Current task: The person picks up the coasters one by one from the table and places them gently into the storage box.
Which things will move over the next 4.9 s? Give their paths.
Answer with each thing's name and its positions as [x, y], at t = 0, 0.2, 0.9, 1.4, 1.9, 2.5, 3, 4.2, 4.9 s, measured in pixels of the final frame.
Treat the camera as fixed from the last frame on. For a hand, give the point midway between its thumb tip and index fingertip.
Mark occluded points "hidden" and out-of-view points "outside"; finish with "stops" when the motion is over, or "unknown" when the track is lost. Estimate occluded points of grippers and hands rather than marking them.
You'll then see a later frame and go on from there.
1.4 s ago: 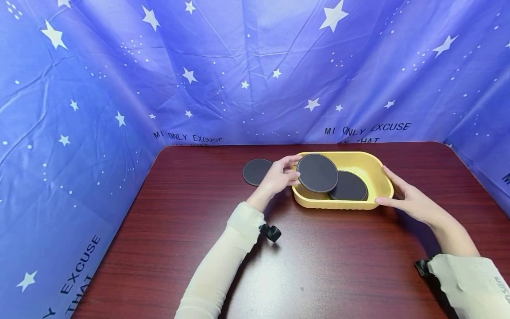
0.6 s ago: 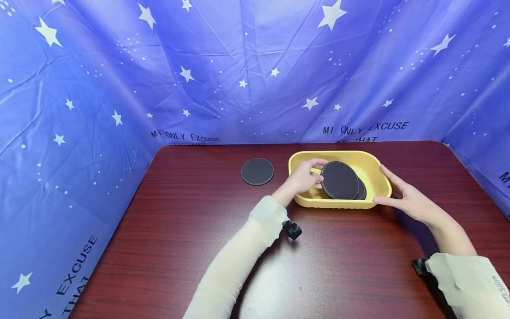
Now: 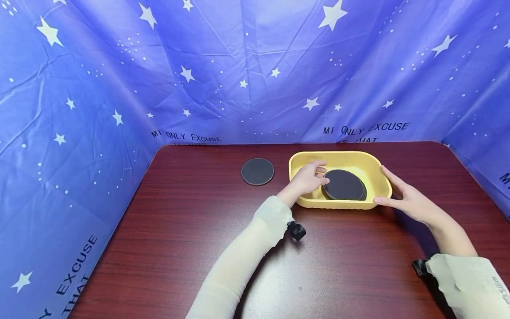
left hand: [333, 171] [332, 168] [318, 155] [291, 149] [267, 151] [254, 161] [256, 170] [248, 166] [245, 166]

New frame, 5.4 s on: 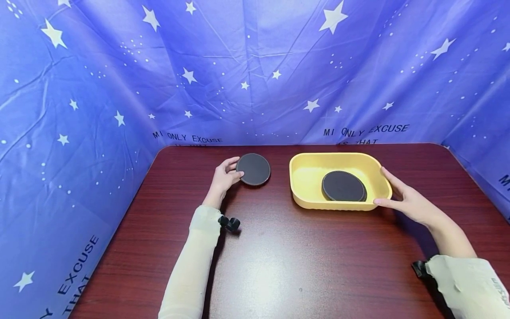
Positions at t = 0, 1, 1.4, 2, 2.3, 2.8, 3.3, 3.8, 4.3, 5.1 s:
round black coaster: [253, 169] [261, 165] [269, 165] [283, 164] [290, 164] [300, 166] [314, 169] [331, 173] [338, 178] [341, 184]
left hand: [245, 165] [251, 161] [260, 160] [273, 159] [279, 159] [290, 160] [302, 161] [319, 163] [329, 167] [330, 174]

